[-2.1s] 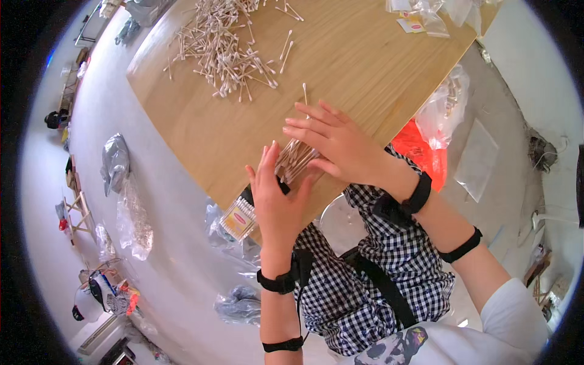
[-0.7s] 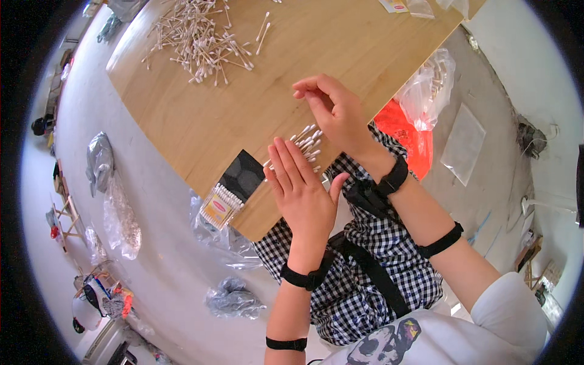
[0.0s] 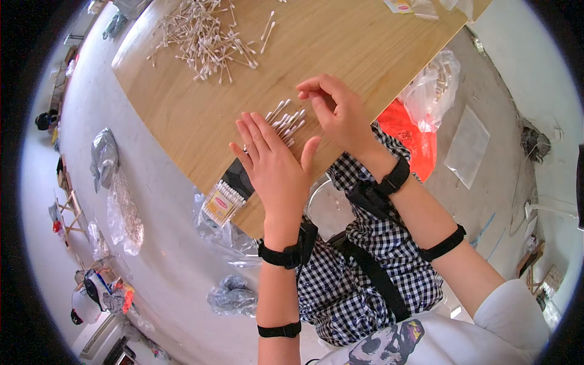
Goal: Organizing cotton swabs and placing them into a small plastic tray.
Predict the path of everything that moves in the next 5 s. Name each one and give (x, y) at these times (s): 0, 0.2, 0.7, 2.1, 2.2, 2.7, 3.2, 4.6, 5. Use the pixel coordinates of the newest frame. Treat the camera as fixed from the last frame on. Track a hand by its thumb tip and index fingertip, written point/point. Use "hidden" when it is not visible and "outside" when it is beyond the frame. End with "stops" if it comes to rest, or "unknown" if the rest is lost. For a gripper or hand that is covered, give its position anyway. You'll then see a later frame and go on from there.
bunch of cotton swabs: (281, 128) (283, 130) (276, 124) (279, 144) (276, 147) (271, 155) (269, 149) (274, 129) (269, 140)
left hand: (317, 140)/(253, 115) (327, 152)/(262, 125) (317, 141)/(251, 117) (286, 148)/(234, 129) (245, 160)/(214, 145) (242, 159)/(238, 157) (259, 202)/(254, 199) (319, 153)/(264, 124) (216, 174)/(202, 159)

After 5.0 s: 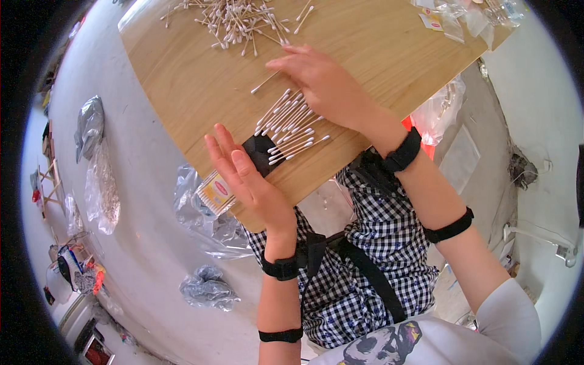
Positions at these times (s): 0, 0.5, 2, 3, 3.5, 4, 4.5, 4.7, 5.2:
bunch of cotton swabs: (289, 125) (289, 125) (299, 129) (295, 131) (303, 130) (306, 122) (303, 121) (304, 121) hidden
left hand: (229, 154)/(209, 135) (228, 155)/(213, 135) (274, 117)/(249, 94) (213, 143)/(213, 110) (344, 158)/(285, 113) (344, 144)/(284, 105) stops
right hand: (296, 79)/(276, 58) (315, 94)/(306, 70) (313, 82)/(301, 62) (345, 63)/(308, 51) (344, 85)/(333, 68) (347, 115)/(339, 127) (342, 117)/(334, 129) (344, 117)/(334, 130) (338, 117)/(333, 124)

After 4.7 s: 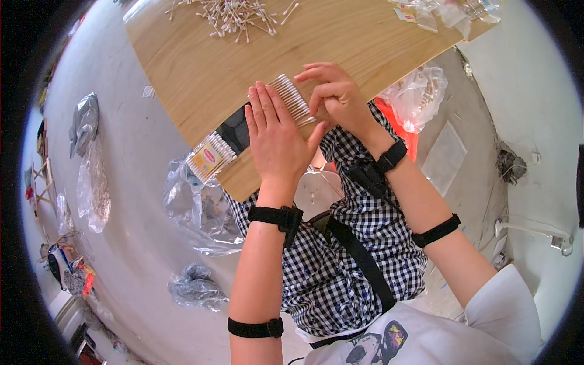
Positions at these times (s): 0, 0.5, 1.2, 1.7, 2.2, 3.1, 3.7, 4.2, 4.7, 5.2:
bunch of cotton swabs: (287, 102) hidden hidden hidden hidden (290, 103) (289, 110) (296, 115) (287, 121) (256, 132)
second bunch of cotton swabs: hidden hidden hidden hidden hidden hidden (277, 92) (277, 91) (264, 68) (264, 68)
right hand: (325, 100)/(316, 111) (319, 98)/(315, 106) (321, 94)/(311, 103) (323, 88)/(307, 95) (318, 87)/(308, 93) (319, 74)/(303, 79) (313, 87)/(300, 92) (295, 87)/(290, 85) (288, 71)/(286, 56) (252, 104)/(239, 77)

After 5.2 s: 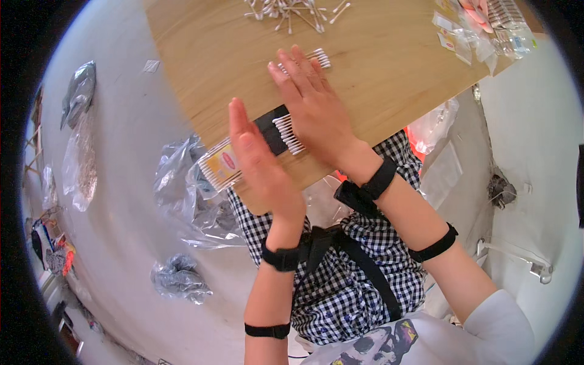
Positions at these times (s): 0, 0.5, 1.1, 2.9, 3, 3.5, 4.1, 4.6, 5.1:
bunch of cotton swabs: (292, 133) (269, 137) (255, 149) hidden hidden hidden hidden hidden hidden
second bunch of cotton swabs: (308, 62) (308, 62) (308, 62) (319, 77) (320, 79) (321, 107) (320, 95) (320, 94) (319, 100)
small bunch of cotton swabs: hidden hidden hidden (326, 42) (326, 42) (300, 69) (325, 82) (328, 84) (347, 59)
left hand: (238, 138)/(233, 106) (170, 163)/(170, 152) (200, 138)/(220, 144) (311, 90)/(312, 78) (312, 92)/(313, 81) (313, 123)/(314, 109) (310, 108)/(304, 86) (308, 106)/(301, 100) (299, 116)/(297, 115)
right hand: (286, 100)/(277, 66) (270, 101)/(244, 74) (246, 114)/(228, 87) (329, 54)/(331, 38) (327, 52)/(330, 35) (320, 70)/(315, 65) (344, 82)/(338, 73) (350, 87)/(342, 77) (371, 63)/(367, 58)

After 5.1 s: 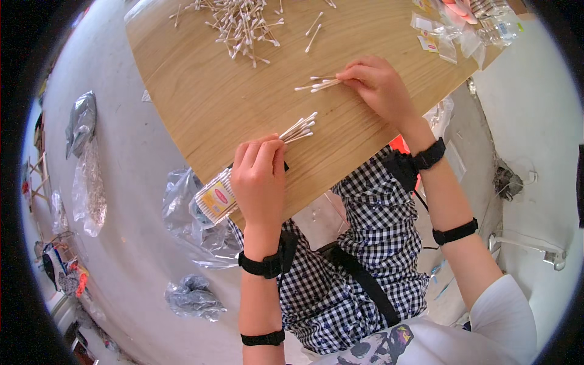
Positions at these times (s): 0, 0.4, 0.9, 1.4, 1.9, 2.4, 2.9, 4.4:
second bunch of cotton swabs: (295, 130) (285, 133) (309, 151) (290, 122) (299, 139) stops
small bunch of cotton swabs: (321, 83) (284, 121) hidden hidden hidden hidden hidden hidden
left hand: (280, 148)/(277, 148) (286, 148)/(268, 128) (348, 168)/(295, 133) (323, 133)/(273, 100) (325, 155)/(281, 115) (324, 156)/(266, 118) (336, 155)/(281, 118) (327, 156)/(271, 119)
right hand: (345, 83)/(340, 79) (306, 115)/(293, 109) (343, 98)/(336, 88) (336, 101)/(329, 91) (298, 98)/(291, 93) (318, 100)/(309, 94) (333, 95)/(324, 88) (335, 104)/(317, 92)

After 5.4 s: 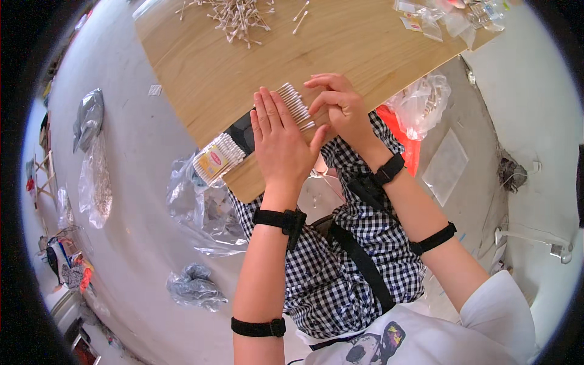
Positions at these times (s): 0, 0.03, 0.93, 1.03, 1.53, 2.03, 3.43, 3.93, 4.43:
second bunch of cotton swabs: (290, 108) (289, 108) (289, 109) (288, 109) hidden hidden (297, 127) (287, 127) (282, 138)
small row of cotton swabs: hidden hidden hidden hidden hidden (285, 93) (271, 89) (272, 75) (272, 75)
right hand: (327, 105)/(315, 112) (327, 104)/(315, 111) (321, 98)/(310, 101) (320, 98)/(308, 101) (320, 98)/(308, 99) (320, 98)/(307, 99) (285, 84)/(283, 77) (316, 90)/(299, 82) (276, 109)/(261, 79)

